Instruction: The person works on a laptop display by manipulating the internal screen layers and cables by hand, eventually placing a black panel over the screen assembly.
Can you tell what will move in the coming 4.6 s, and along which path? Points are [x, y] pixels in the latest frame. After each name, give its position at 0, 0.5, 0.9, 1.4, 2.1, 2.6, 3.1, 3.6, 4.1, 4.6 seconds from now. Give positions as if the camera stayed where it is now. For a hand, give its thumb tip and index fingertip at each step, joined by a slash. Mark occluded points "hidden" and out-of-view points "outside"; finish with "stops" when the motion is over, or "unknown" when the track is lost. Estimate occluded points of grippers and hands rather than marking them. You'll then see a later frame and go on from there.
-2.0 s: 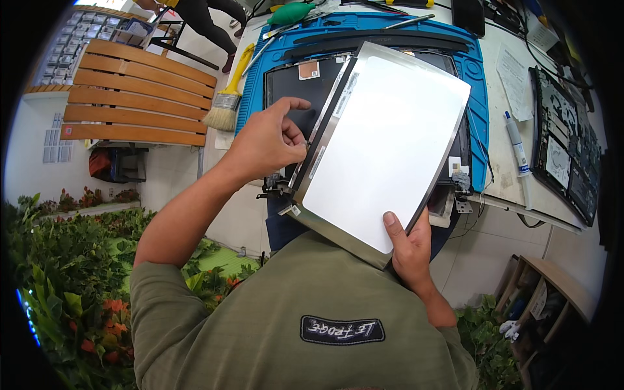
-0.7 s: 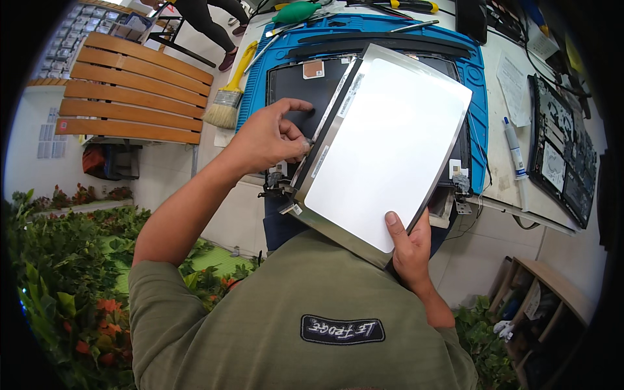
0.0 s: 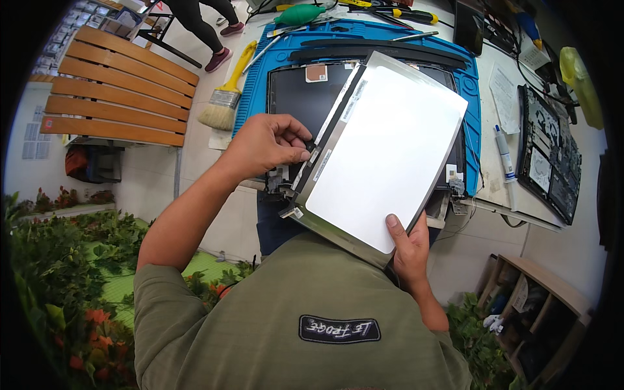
black display cable with connector: [311, 147] [312, 152] [305, 153] [301, 160] [306, 153] [305, 157] [306, 157] [309, 156] stops
left hand: [306, 156]/[306, 140] [312, 161]/[312, 144] [308, 170]/[310, 143] [304, 172]/[307, 159] [312, 158]/[310, 150] [308, 175]/[312, 165] [306, 178]/[310, 168] [307, 172]/[313, 159] [323, 145]/[310, 140] [314, 146]/[318, 139]
right hand: [391, 216]/[399, 194] [392, 217]/[398, 197] [425, 218]/[432, 220] [320, 153]/[341, 164] [323, 155]/[336, 159] [326, 155]/[337, 159] [327, 155]/[338, 159] [331, 155]/[345, 153] [330, 155]/[343, 150] [339, 165]/[334, 157]

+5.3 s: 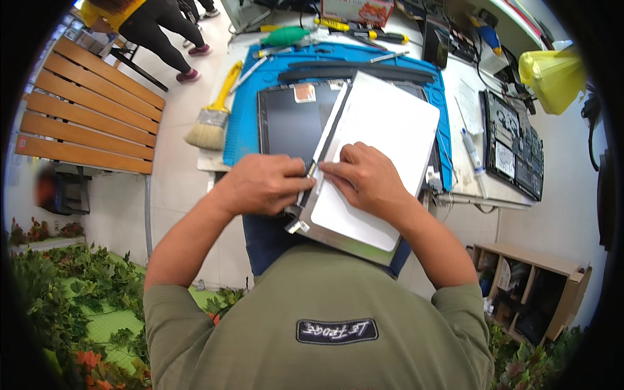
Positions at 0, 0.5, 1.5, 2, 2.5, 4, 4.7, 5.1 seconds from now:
piece of clear tape: hidden hidden hidden hidden hidden hidden [298, 157] [303, 174]
left hand: [291, 193]/[307, 186] [237, 11]/[234, 8] [241, 11]/[245, 13] [237, 5]/[239, 9] [234, 16]/[236, 18] [241, 26]/[231, 33] [293, 149]/[291, 147] [304, 178]/[302, 171]

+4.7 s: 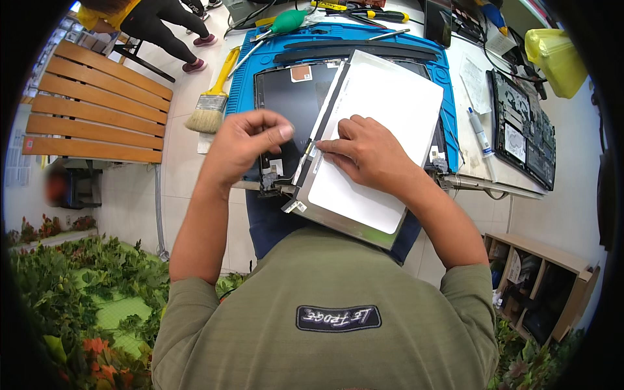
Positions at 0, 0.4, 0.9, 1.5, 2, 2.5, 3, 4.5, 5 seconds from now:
piece of clear tape: [293, 136] [301, 153] [287, 136] [307, 144] [314, 151] [316, 151] [316, 150] [314, 156] [313, 158]
left hand: [287, 127]/[287, 126] [300, 157]/[300, 150] [288, 148]/[281, 119] [301, 150]/[298, 121] [281, 132]/[281, 120] [281, 132]/[280, 119] [284, 138]/[282, 123] [303, 173]/[310, 164] [304, 171]/[310, 163]
right hand: [330, 158]/[322, 148] [332, 155]/[320, 145] [333, 158]/[322, 149] [312, 136]/[319, 142] [318, 143]/[327, 151] [324, 142]/[332, 152] [325, 142]/[332, 152] [319, 145]/[338, 145] [326, 160]/[323, 148]

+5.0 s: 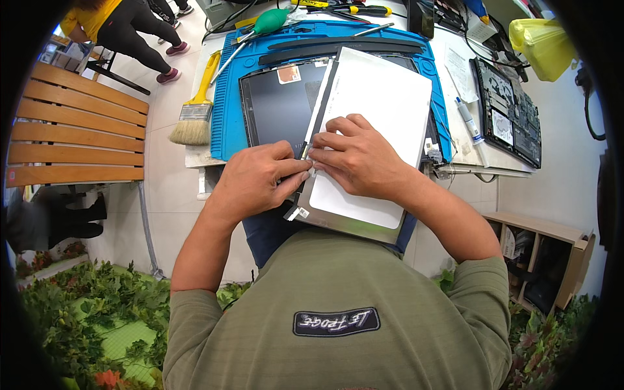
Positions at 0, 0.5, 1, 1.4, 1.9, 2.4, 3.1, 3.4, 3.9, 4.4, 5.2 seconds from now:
left hand: [301, 176]/[306, 167] [303, 163]/[307, 152] [292, 161]/[295, 149] [301, 143]/[286, 142] stops
right hand: [322, 162]/[318, 150] [329, 154]/[324, 136] [334, 158]/[314, 147] [335, 158]/[315, 147] [322, 174]/[306, 149] [320, 185]/[311, 153] [323, 194]/[311, 165] [329, 184]/[319, 153] [334, 172]/[325, 151] [333, 175]/[321, 151] [326, 189]/[314, 158]

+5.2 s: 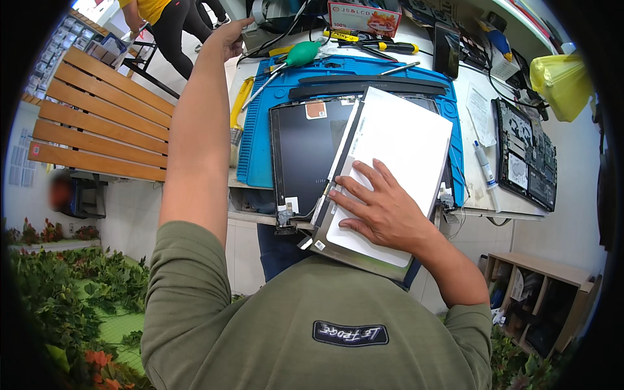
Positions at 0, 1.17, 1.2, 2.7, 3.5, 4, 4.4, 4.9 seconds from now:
piece of clear tape: hidden hidden hidden [315, 207] [321, 186] [327, 205] [329, 198] [332, 190]
left hand: [252, 18]/[248, 31] [248, 48]/[238, 48] [245, 50]/[235, 51] [305, 206]/[298, 203] [307, 209]/[310, 204] [313, 211]/[314, 199] [321, 212]/[314, 216] [321, 200]/[309, 204]
right hand: [340, 224]/[333, 193] [341, 220]/[332, 191] [341, 220]/[331, 191] [323, 224]/[331, 178] [352, 188]/[357, 188] [350, 193]/[361, 191] [344, 181]/[355, 183] [343, 170]/[349, 167]

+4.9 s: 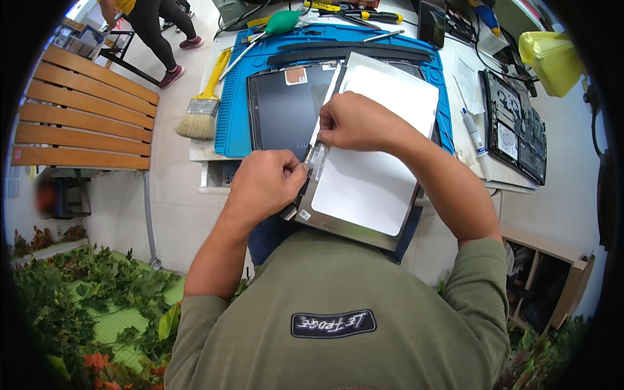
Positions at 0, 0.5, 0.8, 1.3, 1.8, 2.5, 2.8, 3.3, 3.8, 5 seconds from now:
left hand: [304, 168]/[291, 173] [303, 169]/[292, 173] [303, 169]/[293, 174] [303, 170]/[291, 172] [302, 174]/[285, 175] [279, 185]/[301, 170] [279, 187]/[299, 175] [284, 184]/[305, 166] [295, 169]/[310, 151] [279, 188]/[313, 162]
right hand: [326, 136]/[332, 133] [325, 136]/[331, 134] [325, 137]/[331, 134] [325, 136]/[330, 134] [326, 135]/[330, 129] [329, 153]/[318, 140] [332, 152]/[320, 137] [333, 169]/[324, 147] [336, 162]/[329, 136] [341, 156]/[331, 132]

